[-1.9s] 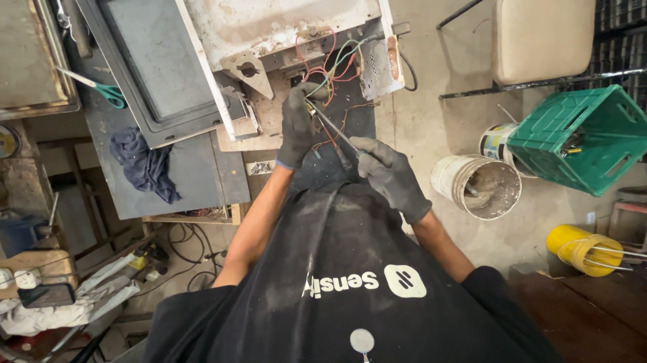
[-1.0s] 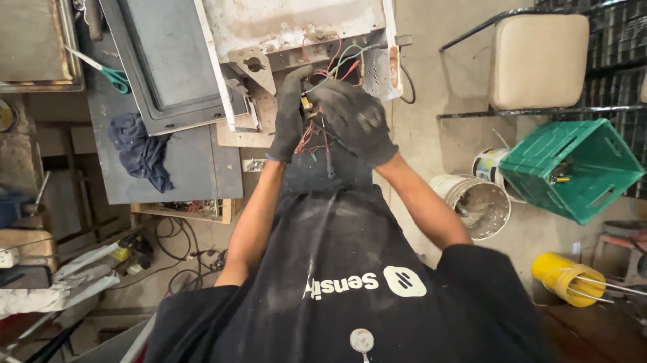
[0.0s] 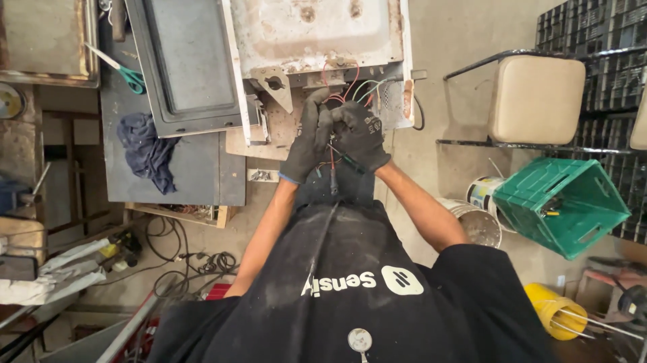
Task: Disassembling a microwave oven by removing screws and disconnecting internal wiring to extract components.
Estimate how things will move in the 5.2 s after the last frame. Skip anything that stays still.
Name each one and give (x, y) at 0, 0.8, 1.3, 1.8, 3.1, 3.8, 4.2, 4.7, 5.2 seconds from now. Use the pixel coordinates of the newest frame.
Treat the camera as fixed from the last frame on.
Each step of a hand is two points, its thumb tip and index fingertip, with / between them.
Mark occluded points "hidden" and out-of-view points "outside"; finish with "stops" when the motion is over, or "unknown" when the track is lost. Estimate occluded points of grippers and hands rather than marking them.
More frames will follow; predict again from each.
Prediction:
green-handled screwdriver: (345, 157) (345, 157) (345, 157) (341, 153) (370, 167) (358, 170) (359, 174) (357, 165) (358, 168)
small yellow and black switch: hidden (323, 116) (312, 111) (319, 118) (329, 125) (334, 132) (332, 134) stops
red and orange wiring harness: (333, 98) (329, 95) (326, 120) (333, 113) (334, 116) (336, 108) stops
left hand: (326, 112)/(329, 90) (328, 124)/(328, 98) (303, 106)/(317, 94) (310, 104)/(324, 102) (334, 133)/(336, 116) (342, 138)/(339, 118) (339, 139)/(337, 119) stops
right hand: (331, 126)/(331, 124) (326, 114)/(328, 112) (350, 102)/(348, 93) (347, 175)/(353, 157) (387, 190)/(390, 174) (373, 192)/(368, 175) stops

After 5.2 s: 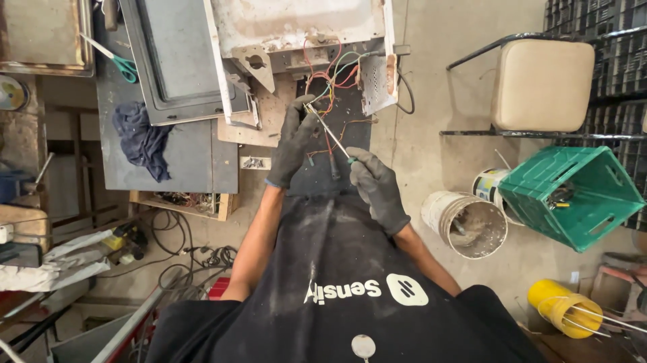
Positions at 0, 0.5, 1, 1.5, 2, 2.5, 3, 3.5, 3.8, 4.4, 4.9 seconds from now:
green-handled screwdriver: (339, 144) (339, 147) (340, 147) (342, 146) (337, 147) (342, 145) (334, 159) (322, 167) (315, 172) stops
small yellow and black switch: (308, 108) (310, 110) (310, 112) (308, 111) (303, 110) (284, 113) (282, 132) (313, 151) hidden hidden hidden
red and orange wiring harness: (320, 89) (321, 89) (320, 90) (321, 89) (318, 88) (309, 98) (309, 98) (309, 98) (309, 98) (315, 121) (315, 124)
left hand: (315, 115)/(314, 98) (315, 116)/(314, 99) (317, 118)/(316, 101) (318, 120)/(315, 101) (312, 115)/(308, 98) (290, 113)/(288, 103) (301, 139)/(286, 115) (311, 169)/(310, 146) (302, 145)/(303, 130) (312, 86)/(309, 92) (317, 42)/(313, 36)
right hand: (354, 165)/(348, 151) (355, 167)/(348, 153) (353, 167)/(350, 153) (360, 164)/(351, 151) (349, 162)/(348, 149) (356, 166)/(353, 150) (340, 172)/(342, 163) (322, 169)/(328, 165) (322, 160)/(327, 159) (351, 127)/(348, 120) (331, 40)/(333, 31)

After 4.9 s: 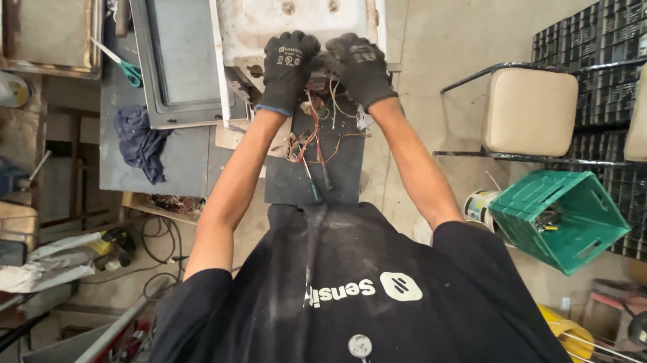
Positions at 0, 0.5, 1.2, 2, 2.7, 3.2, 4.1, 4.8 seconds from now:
green-handled screwdriver: (311, 182) (311, 182) (311, 182) (311, 182) (311, 182) (333, 160) (338, 165) hidden
yellowish timer with metal shaft: hidden hidden hidden hidden (292, 143) (253, 149) (267, 150) (297, 150)
red and orange wiring harness: (308, 131) (308, 131) (308, 131) (308, 131) (290, 113) (255, 126) (270, 122) (295, 132)
left hand: (316, 57)/(313, 51) (307, 53)/(312, 56) (307, 48)/(311, 53) (302, 87)/(294, 83) (279, 116)/(284, 117) (229, 111)/(247, 96) (218, 103)/(249, 103) (260, 124)/(270, 126)
right hand: (329, 55)/(331, 48) (336, 45)/(332, 51) (338, 46)/(335, 50) (329, 102)/(330, 112) (334, 169)/(337, 164) (294, 179)/(305, 167) (337, 175)/(347, 166) (300, 158)/(302, 137)

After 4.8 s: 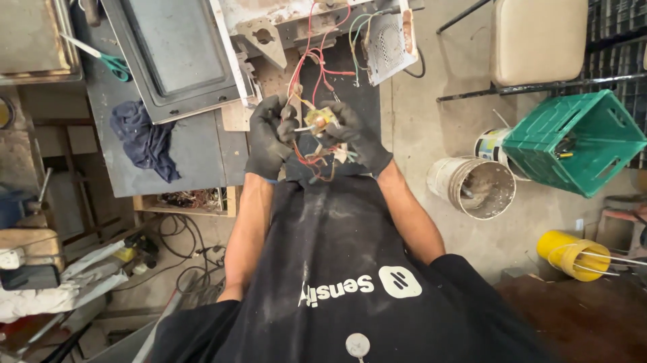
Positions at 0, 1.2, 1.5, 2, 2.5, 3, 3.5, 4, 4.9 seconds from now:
red and orange wiring harness: (305, 101) (296, 97) (308, 109) (301, 116) stops
dark power cord with green and white leads: (421, 66) (421, 66) (421, 66) (421, 66) (421, 66) (421, 66) (430, 42) (430, 41) (420, 41)
left hand: (275, 99)/(286, 98) (278, 128)/(279, 118) (289, 141)/(291, 133) (362, 46)/(363, 19) (388, 90)/(386, 93) (409, 82)/(396, 70) (414, 3)/(410, 18) (402, 10)/(398, 16) (394, 28)/(380, 30)
right hand: (326, 127)/(321, 104) (352, 145)/(355, 139) (357, 156)/(356, 149) (455, 177)/(453, 172) (499, 171)/(494, 170) (490, 83)/(479, 81) (430, 10)/(428, 15) (429, 4)/(442, 17) (432, 3)/(451, 11)

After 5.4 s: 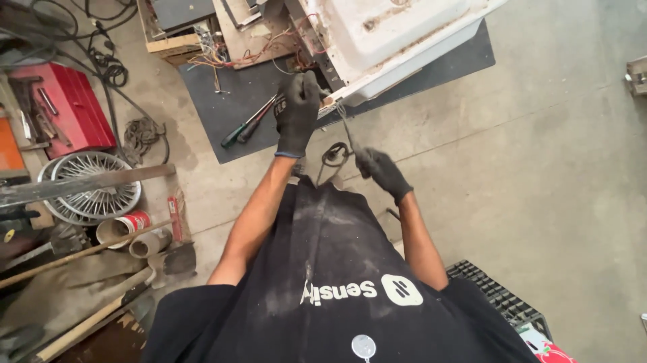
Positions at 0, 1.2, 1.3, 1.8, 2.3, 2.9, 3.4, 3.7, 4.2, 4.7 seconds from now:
dark power cord with green and white leads: (342, 151) (247, 197) (231, 211) (98, 126) (115, 57) stops
left hand: (316, 79)/(315, 90) (269, 201)/(274, 204) (256, 209)/(258, 214) (144, 152)/(146, 142) (197, 187)/(200, 186) (235, 170)/(238, 168) (283, 135)/(285, 130) (295, 104)/(304, 98) (319, 109)/(311, 113) (298, 103)/(297, 109)
right hand: (359, 151)/(360, 168) (294, 228)/(298, 224) (294, 223)/(298, 217) (270, 195)/(279, 193) (245, 200)/(255, 198) (310, 190)/(315, 188) (362, 184)/(365, 182) (328, 152)/(327, 161) (297, 129)/(294, 134) (268, 141)/(276, 146)

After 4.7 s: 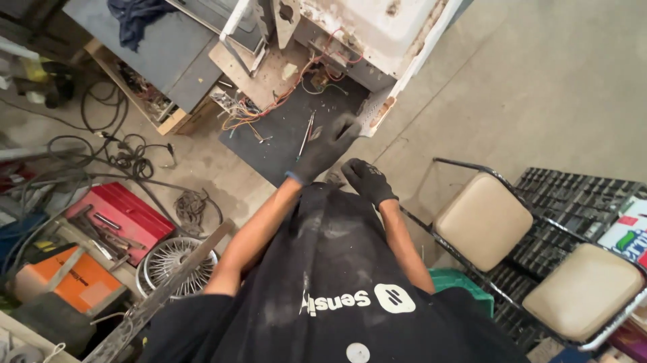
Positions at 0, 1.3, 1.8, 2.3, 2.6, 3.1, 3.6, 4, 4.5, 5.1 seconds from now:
left hand: (364, 127)/(361, 131) (217, 123)/(217, 130) (249, 141)/(253, 134) (245, 142)/(249, 145) (282, 138)/(279, 145) (341, 87)/(342, 73) (353, 78)/(357, 58) (346, 85)/(345, 68) (358, 65)/(345, 46) (355, 62)/(338, 46)
right hand: (340, 169)/(344, 170) (278, 157)/(289, 158) (276, 159)/(284, 156) (291, 161)/(298, 167) (282, 167)/(304, 158) (308, 172)/(309, 175) (301, 192)/(305, 170) (303, 171)/(304, 167) (298, 164)/(302, 166) (302, 165)/(300, 168)

